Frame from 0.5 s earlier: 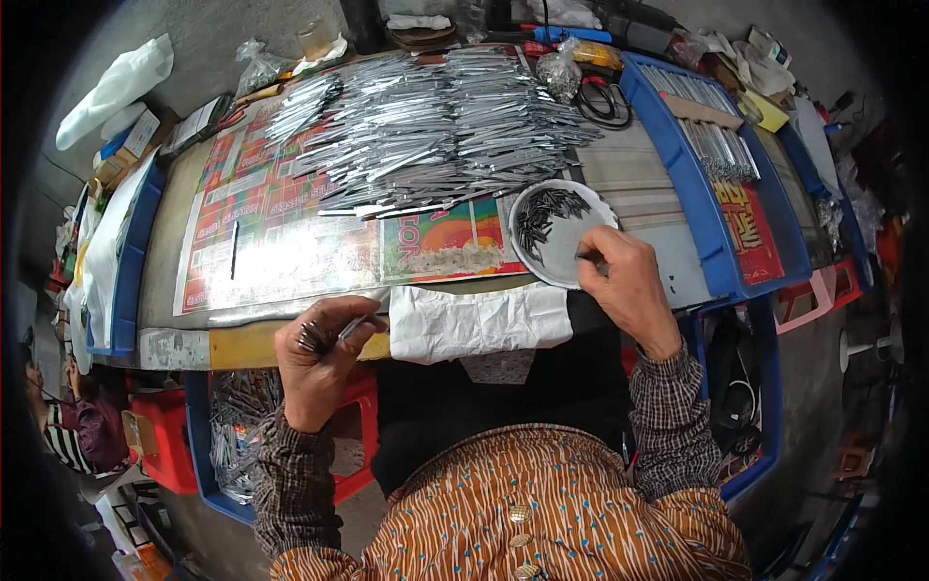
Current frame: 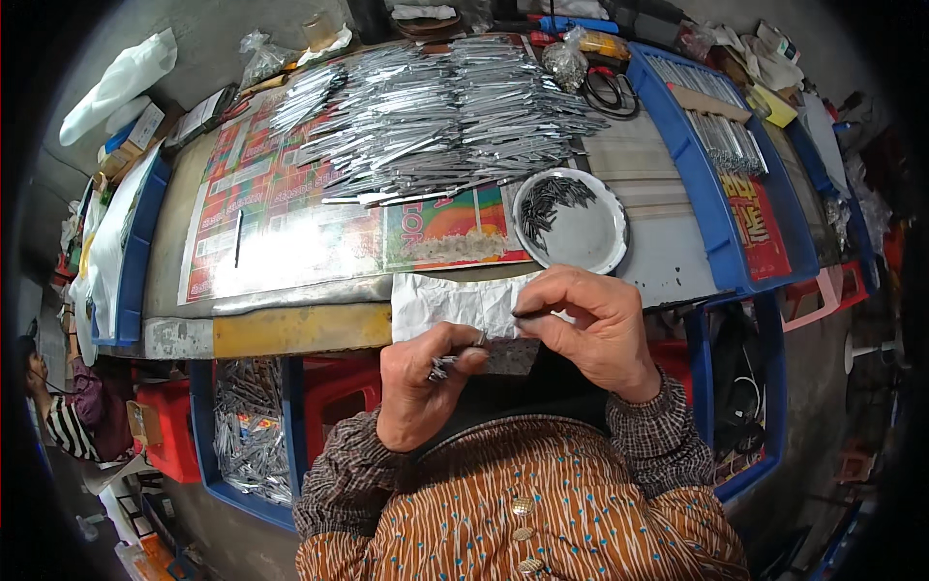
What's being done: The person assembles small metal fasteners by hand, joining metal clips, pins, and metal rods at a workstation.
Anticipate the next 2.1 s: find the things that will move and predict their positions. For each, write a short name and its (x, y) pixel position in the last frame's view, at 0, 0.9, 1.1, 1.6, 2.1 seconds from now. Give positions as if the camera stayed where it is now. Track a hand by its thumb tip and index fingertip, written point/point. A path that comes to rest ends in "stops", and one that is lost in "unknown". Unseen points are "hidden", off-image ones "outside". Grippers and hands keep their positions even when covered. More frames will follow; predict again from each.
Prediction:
bundle of silver metal rods: (441, 366) (468, 377) (469, 375) (471, 381) (336, 327)
small dark metal pin: (525, 314) (509, 331) (508, 337) (501, 351) (349, 300)
left hand: (481, 352)/(475, 343) (499, 359)/(495, 349) (498, 361)/(493, 349) (488, 362)/(488, 351) (343, 310)/(374, 330)
right hand: (531, 323)/(520, 303) (514, 329)/(508, 320) (515, 331)/(511, 318) (542, 318)/(543, 302) (560, 246)/(557, 243)

